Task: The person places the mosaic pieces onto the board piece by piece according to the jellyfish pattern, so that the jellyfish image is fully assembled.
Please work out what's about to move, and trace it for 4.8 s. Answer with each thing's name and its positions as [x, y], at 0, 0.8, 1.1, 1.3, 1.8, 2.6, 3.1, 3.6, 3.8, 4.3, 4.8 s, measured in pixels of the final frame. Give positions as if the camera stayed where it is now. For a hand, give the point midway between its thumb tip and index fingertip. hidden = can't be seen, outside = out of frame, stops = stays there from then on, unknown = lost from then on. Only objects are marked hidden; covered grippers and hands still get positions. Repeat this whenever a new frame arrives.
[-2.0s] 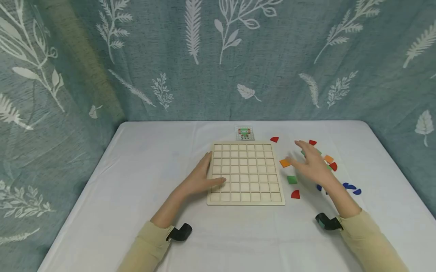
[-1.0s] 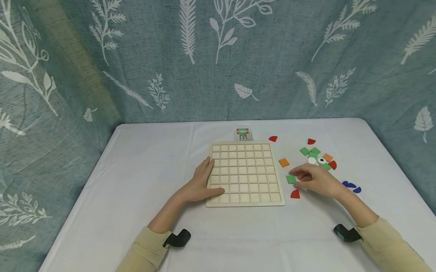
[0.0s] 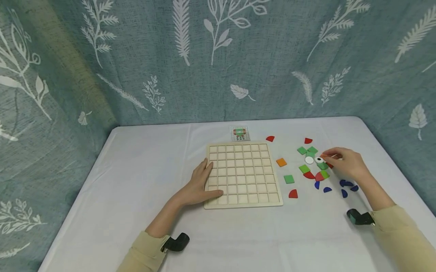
red quarter-circle tile: [330, 165] [330, 162] [330, 162] [330, 161] [330, 160] [273, 154] [258, 153] [255, 154] stops
right hand: [312, 155] [319, 161] [319, 162] [319, 162] [318, 162] [262, 154] [247, 153] [246, 154] [246, 154] [263, 151] [297, 155]

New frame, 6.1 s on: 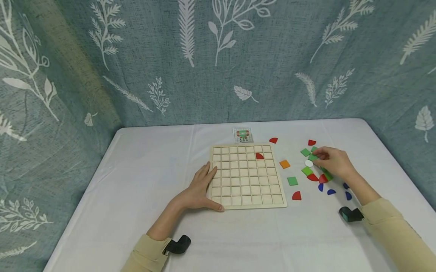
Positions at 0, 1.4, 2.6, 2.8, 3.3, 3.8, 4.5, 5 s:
green square tile: [313, 158] [254, 156] stops
green square tile: [305, 153] [305, 153] [305, 153] [305, 153] [305, 153] [305, 153] [297, 153] [272, 153]
right hand: [301, 157] [245, 156] [261, 151] [272, 151] [293, 152] [294, 153] [287, 153] [263, 153]

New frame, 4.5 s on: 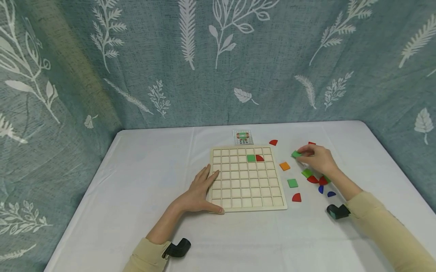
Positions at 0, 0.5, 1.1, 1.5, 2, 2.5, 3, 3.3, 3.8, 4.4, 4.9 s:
green square tile: [296, 154] [272, 155] [250, 158] [244, 159] stops
green square tile: [315, 152] [315, 152] [315, 152] [315, 152] [315, 152] [315, 152] [315, 152] [315, 152] [315, 150] [314, 151] [298, 149]
right hand: [287, 154] [263, 155] [241, 158] [236, 158] [239, 156] [268, 154] [296, 152] [306, 149] [305, 150] [303, 151] [288, 149]

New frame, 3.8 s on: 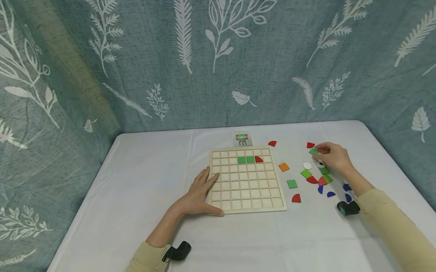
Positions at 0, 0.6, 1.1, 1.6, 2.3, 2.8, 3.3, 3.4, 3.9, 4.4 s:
green square tile: [313, 151] [312, 152] [297, 150] [274, 149] [242, 158] [235, 161] stops
right hand: [304, 151] [302, 151] [287, 150] [265, 149] [235, 157] [227, 161] [226, 160] [227, 158] [257, 153] [280, 160]

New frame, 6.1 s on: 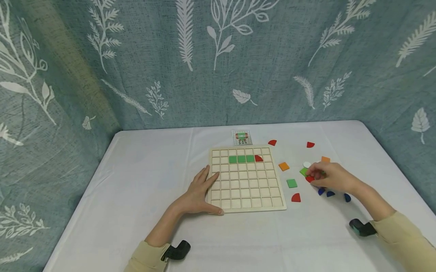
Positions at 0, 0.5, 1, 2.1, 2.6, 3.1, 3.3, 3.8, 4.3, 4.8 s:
red quarter-circle tile: [310, 178] [310, 179] [311, 181] [293, 174] [251, 164] [231, 158] [227, 159] stops
right hand: [297, 179] [295, 177] [297, 177] [283, 174] [243, 164] [223, 159] [218, 159] [215, 161] [224, 157] [258, 160]

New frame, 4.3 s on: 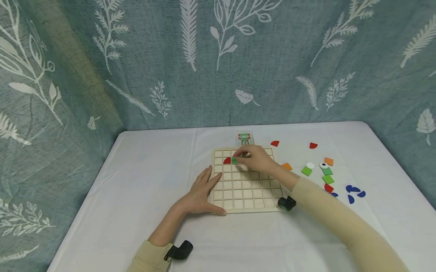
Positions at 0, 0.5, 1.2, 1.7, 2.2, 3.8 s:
orange square tile: [287, 166] [287, 166] [287, 166] [287, 166] [286, 169] [263, 167]
right hand: [226, 157] [260, 160] [294, 167] [288, 168] [276, 167] [254, 167]

